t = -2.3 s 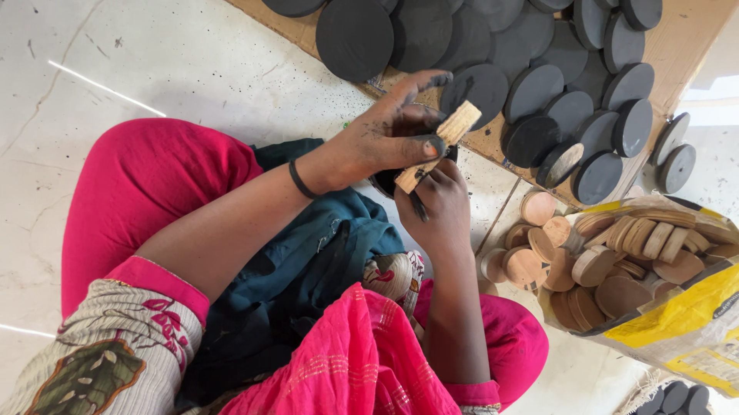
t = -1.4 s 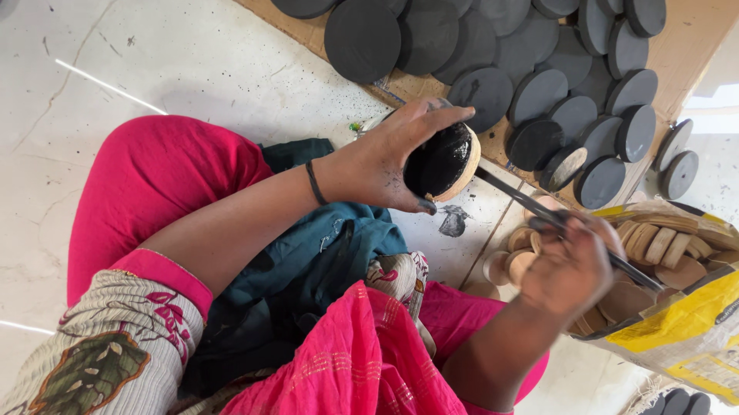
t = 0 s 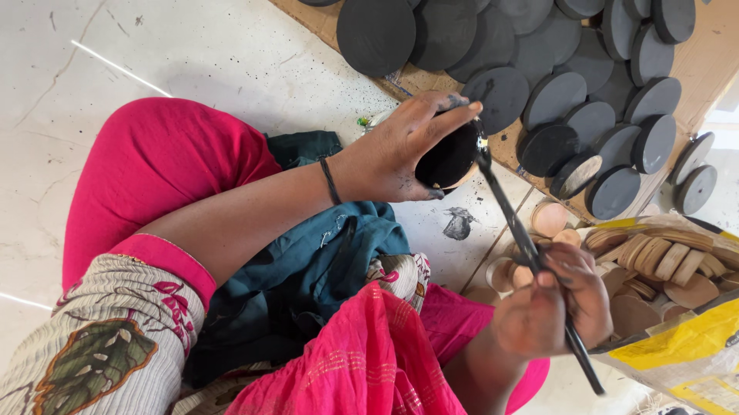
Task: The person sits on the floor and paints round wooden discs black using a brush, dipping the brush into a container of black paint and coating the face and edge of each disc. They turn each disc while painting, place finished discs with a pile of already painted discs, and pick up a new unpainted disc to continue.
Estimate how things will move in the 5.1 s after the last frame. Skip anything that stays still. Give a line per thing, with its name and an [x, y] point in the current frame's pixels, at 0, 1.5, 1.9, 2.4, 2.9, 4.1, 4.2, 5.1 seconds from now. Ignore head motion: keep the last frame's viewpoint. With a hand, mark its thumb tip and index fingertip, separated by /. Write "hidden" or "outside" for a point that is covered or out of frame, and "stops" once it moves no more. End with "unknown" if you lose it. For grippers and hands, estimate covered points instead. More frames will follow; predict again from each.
black paintbrush: [535, 259] [508, 269] [523, 236] [541, 209] [556, 224] [540, 215] [557, 230] [531, 236]
left hand: [439, 197]/[479, 106] [434, 195]/[486, 118] [431, 196]/[489, 123] [436, 188]/[487, 134] [431, 188]/[482, 137] [441, 183]/[483, 141] [436, 184]/[480, 144] [450, 190]/[467, 95]
right hand: [547, 282]/[545, 269] [504, 259]/[519, 260] [521, 243]/[534, 241] [572, 233]/[570, 219] [588, 233]/[580, 222] [580, 231]/[576, 224] [585, 240]/[580, 234] [547, 248]/[548, 234]

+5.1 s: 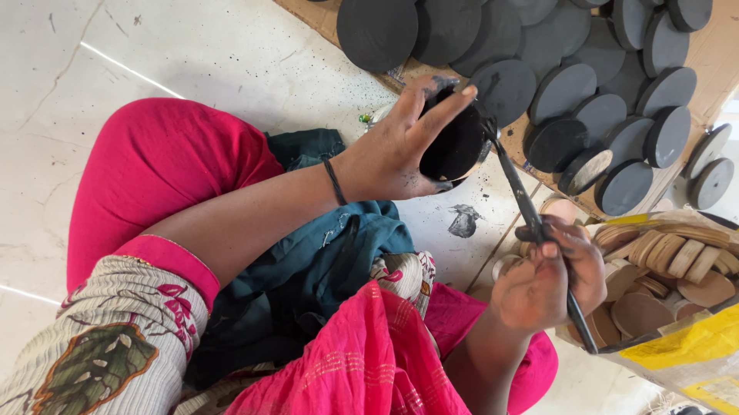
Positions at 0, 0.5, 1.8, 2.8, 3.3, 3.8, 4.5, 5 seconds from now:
wooden disc with wet black paint: [453, 139] [457, 128] [458, 122] [459, 129] [454, 133] [457, 139] [457, 137] [458, 132]
black paintbrush: [538, 234] [520, 268] [473, 209] [485, 217] [495, 214] [583, 250] [536, 240] [531, 244]
left hand: [455, 187]/[472, 89] [459, 181]/[470, 76] [443, 181]/[464, 53] [457, 182]/[462, 62] [451, 188]/[458, 70] [450, 190]/[468, 83] stops
right hand: [555, 246]/[556, 231] [536, 281]/[535, 272] [457, 184]/[462, 182] [475, 209]/[477, 192] [492, 207]/[494, 197] [619, 271]/[618, 265] [558, 260]/[559, 246] [552, 264]/[558, 257]

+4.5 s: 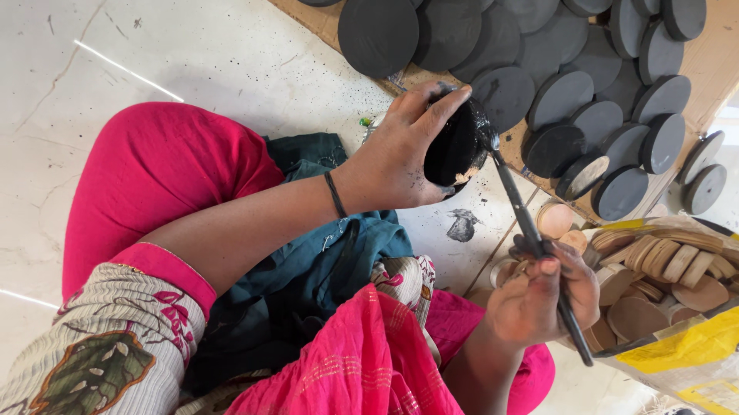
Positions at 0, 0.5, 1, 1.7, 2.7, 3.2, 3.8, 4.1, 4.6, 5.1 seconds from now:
wooden disc with wet black paint: [456, 142] [457, 137] [458, 134] [461, 137] [461, 133] [462, 130] [462, 124] stops
black paintbrush: [535, 244] [529, 249] [528, 262] [559, 259] [563, 257] [542, 249] [543, 244] [557, 254] [541, 235] [538, 236]
left hand: [445, 186]/[465, 89] [450, 184]/[465, 85] [448, 177]/[466, 83] [455, 187]/[467, 84] [458, 184]/[464, 77] [458, 182]/[462, 71] stops
right hand: [556, 265]/[557, 251] [550, 269]/[556, 262] [539, 270]/[544, 262] [573, 277]/[570, 277] [592, 281]/[591, 273] [560, 268]/[560, 261] [568, 270]/[574, 263] [578, 274]/[583, 266] [568, 256]/[574, 247] [562, 256]/[568, 250]

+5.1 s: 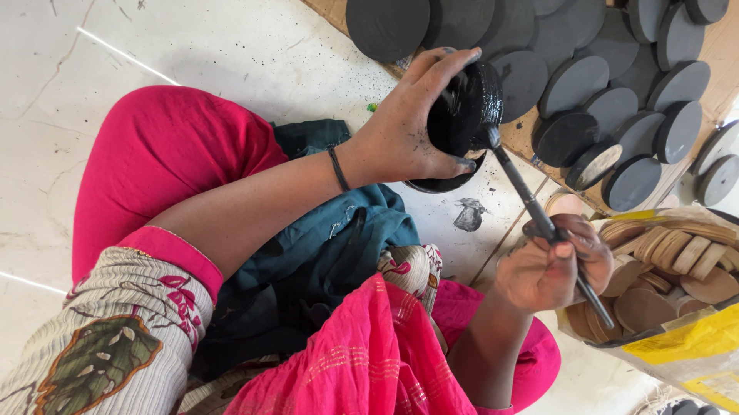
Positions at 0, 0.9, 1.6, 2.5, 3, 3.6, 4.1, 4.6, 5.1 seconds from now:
wooden disc with wet black paint: [473, 108] [471, 139] [472, 146] [471, 138] [472, 140] [470, 133] stops
black paintbrush: [546, 226] [567, 259] [551, 256] [558, 270] [550, 260] [530, 246] [533, 256] [531, 255] [546, 272]
left hand: [464, 168]/[475, 50] [477, 192]/[465, 92] [490, 186]/[467, 118] [480, 193]/[482, 91] [459, 202]/[480, 79] [458, 188]/[464, 66] stops
right hand: [571, 246]/[576, 241] [587, 289]/[598, 284] [555, 267]/[570, 268] [577, 292]/[583, 284] [572, 283]/[577, 277] [543, 267]/[558, 266] [548, 284]/[561, 280] [552, 276]/[563, 270] [573, 295]/[570, 288]

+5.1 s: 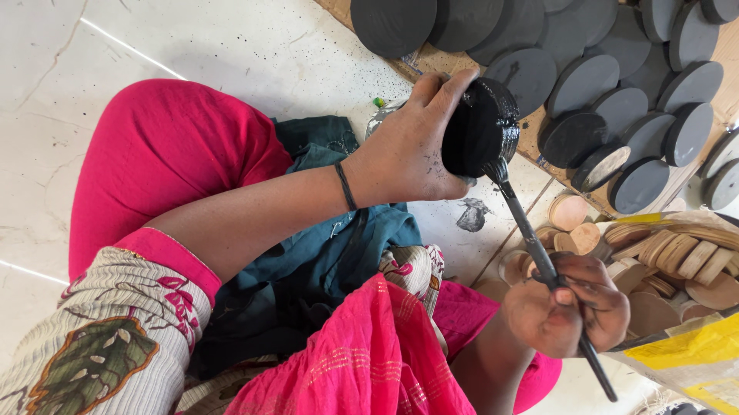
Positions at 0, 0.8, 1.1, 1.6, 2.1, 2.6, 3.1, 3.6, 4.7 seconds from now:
wooden disc with wet black paint: [479, 128] [484, 133] [488, 125] [479, 111] [481, 110] [473, 122] [472, 118] [468, 126] [471, 106]
black paintbrush: [550, 274] [474, 217] [481, 193] [472, 188] [530, 195] [559, 212] [543, 214] [550, 216] [539, 210]
left hand: [461, 185]/[471, 64] [463, 191]/[482, 67] [462, 184]/[490, 70] [462, 167]/[469, 53] [461, 158]/[467, 41] [456, 161]/[474, 66] [452, 164]/[479, 61] [444, 176]/[480, 68] [449, 164]/[471, 49]
right hand: [576, 299]/[574, 291] [456, 194]/[465, 176] [452, 168]/[449, 159] [453, 167]/[450, 145] [549, 188]/[523, 171] [575, 195]/[571, 205] [545, 187]/[535, 208] [547, 189]/[537, 204] [530, 190]/[532, 206]

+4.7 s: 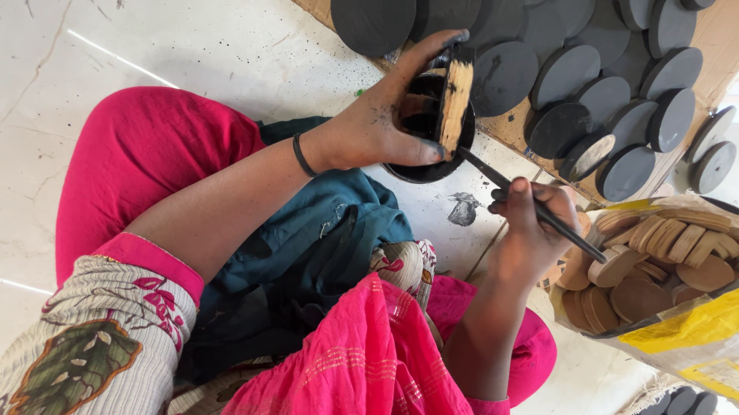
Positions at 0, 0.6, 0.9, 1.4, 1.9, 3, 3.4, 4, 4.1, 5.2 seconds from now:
wooden disc with wet black paint: [455, 101] [448, 126] [450, 124] [457, 121] [453, 113] [458, 104] [459, 88] [456, 84] [462, 90] [461, 107]
black paintbrush: [529, 202] [571, 224] [556, 246] [553, 268] [519, 233] [517, 215] [519, 228] [521, 244] [541, 250] [559, 248]
left hand: [437, 160]/[452, 44] [426, 175]/[473, 75] [433, 179]/[475, 72] [445, 177]/[479, 69] [444, 170]/[466, 56] [445, 162]/[456, 40] [455, 148]/[438, 21] [447, 146]/[440, 22] [446, 150]/[450, 25] [449, 162]/[475, 46]
right hand: [519, 182]/[522, 198] [612, 241]/[597, 241] [575, 264]/[570, 252] [580, 269]/[579, 266] [538, 249]/[543, 247] [526, 232]/[537, 223] [533, 241]/[536, 238] [536, 254]/[542, 249] [553, 265]/[563, 258] [584, 266]/[592, 257]

